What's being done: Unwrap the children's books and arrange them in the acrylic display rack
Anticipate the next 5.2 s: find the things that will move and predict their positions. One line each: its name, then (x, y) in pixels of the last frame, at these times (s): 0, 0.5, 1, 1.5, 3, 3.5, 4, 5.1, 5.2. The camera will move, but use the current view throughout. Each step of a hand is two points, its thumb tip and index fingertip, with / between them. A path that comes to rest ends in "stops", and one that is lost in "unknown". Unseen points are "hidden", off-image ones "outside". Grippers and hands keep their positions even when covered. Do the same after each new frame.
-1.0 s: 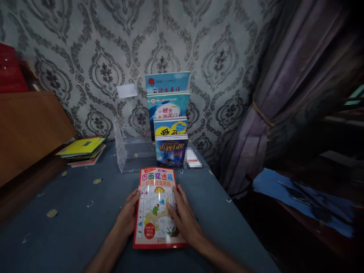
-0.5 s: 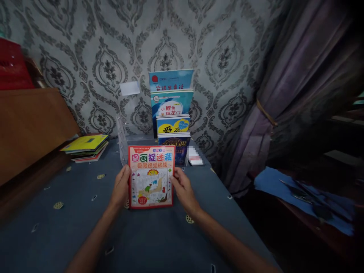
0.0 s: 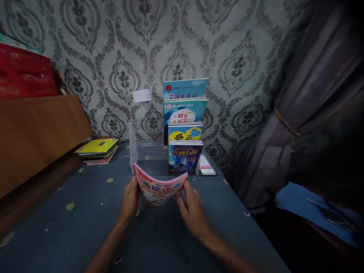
red-bordered picture puzzle book: (159, 191) (151, 187) (152, 185) (148, 172) (137, 100) (140, 101) (143, 104) (145, 109) (145, 109)
left hand: (137, 176)/(144, 181) (133, 182)/(137, 181) (139, 188)/(137, 183) (136, 172)/(135, 168) (124, 104)/(124, 98) unknown
right hand: (179, 192)/(175, 192) (170, 195)/(172, 191) (173, 188)/(171, 188) (164, 168)/(161, 165) (154, 96)/(151, 96) (156, 94)/(153, 90) (153, 84)/(148, 76) (155, 86)/(152, 89) (156, 86)/(153, 89)

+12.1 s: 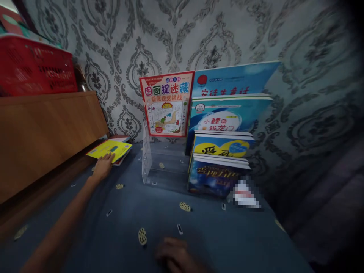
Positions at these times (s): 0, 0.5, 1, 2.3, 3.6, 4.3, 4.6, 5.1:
yellow math workbook: (110, 150) (103, 182) (108, 195) (130, 230) outside outside outside outside
left hand: (111, 161)/(116, 154) (105, 199)/(113, 188) (103, 186)/(101, 179) (114, 214)/(113, 201) (203, 248)/(202, 225) (213, 232)/(215, 230) (211, 229)/(215, 229) (205, 234)/(212, 230)
right hand: (164, 259)/(153, 263) (167, 254)/(152, 261) (165, 252)/(154, 255) (193, 228)/(181, 228) (243, 228)/(229, 220) (239, 235)/(225, 227) (241, 239)/(227, 230) (236, 238)/(223, 231)

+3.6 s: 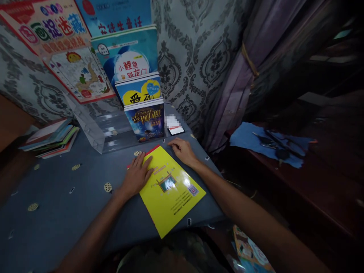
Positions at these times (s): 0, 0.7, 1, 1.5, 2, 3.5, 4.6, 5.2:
yellow math workbook: (167, 187) (174, 184) (173, 177) (174, 183) (173, 184) (172, 183) (173, 183) (170, 181)
left hand: (152, 169)/(151, 158) (155, 156)/(157, 155) (154, 155)/(157, 155) (152, 161)/(157, 157) (147, 160)/(149, 159) (146, 159)/(153, 155) (172, 154)/(178, 148) (181, 180)/(192, 178)
right hand: (173, 146)/(165, 146) (171, 150)/(164, 151) (171, 151)/(164, 151) (169, 153)/(163, 154) (149, 165)/(145, 160) (179, 141)/(174, 137) (179, 139)/(174, 139) (178, 138)/(174, 141)

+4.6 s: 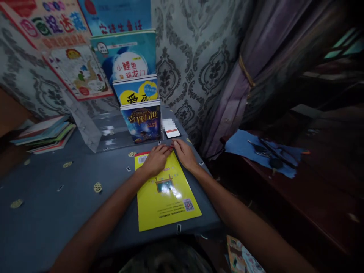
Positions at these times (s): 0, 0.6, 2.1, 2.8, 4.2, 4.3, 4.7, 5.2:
yellow math workbook: (165, 187) (162, 184) (161, 185) (159, 188) (163, 199) (163, 202) (160, 206) (149, 154)
left hand: (166, 157)/(172, 152) (173, 184)/(184, 183) (184, 222)/(199, 215) (138, 229)/(145, 219) (137, 244)/(145, 229) (137, 247)/(144, 234) (130, 246)/(134, 230) (127, 161)/(127, 153)
right hand: (173, 143)/(169, 142) (172, 141)/(169, 144) (171, 142)/(169, 147) (160, 204)/(151, 197) (196, 248)/(184, 231) (199, 248)/(186, 233) (198, 226)/(185, 213) (168, 161)/(162, 159)

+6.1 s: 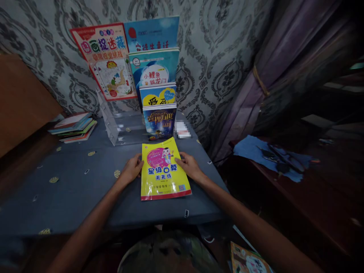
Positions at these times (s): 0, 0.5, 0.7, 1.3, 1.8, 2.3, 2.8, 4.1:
left hand: (145, 162)/(145, 155) (145, 154)/(148, 150) (146, 153)/(148, 150) (146, 153)/(148, 150) (145, 153)/(148, 150) (146, 153)/(148, 151) (168, 151)/(174, 148) (171, 156)/(179, 153)
right hand: (172, 159)/(172, 156) (175, 161)/(174, 154) (181, 160)/(180, 151) (147, 155)/(144, 147) (157, 154)/(155, 147) (175, 141)/(170, 139) (177, 137)/(173, 136) (176, 138)/(172, 138)

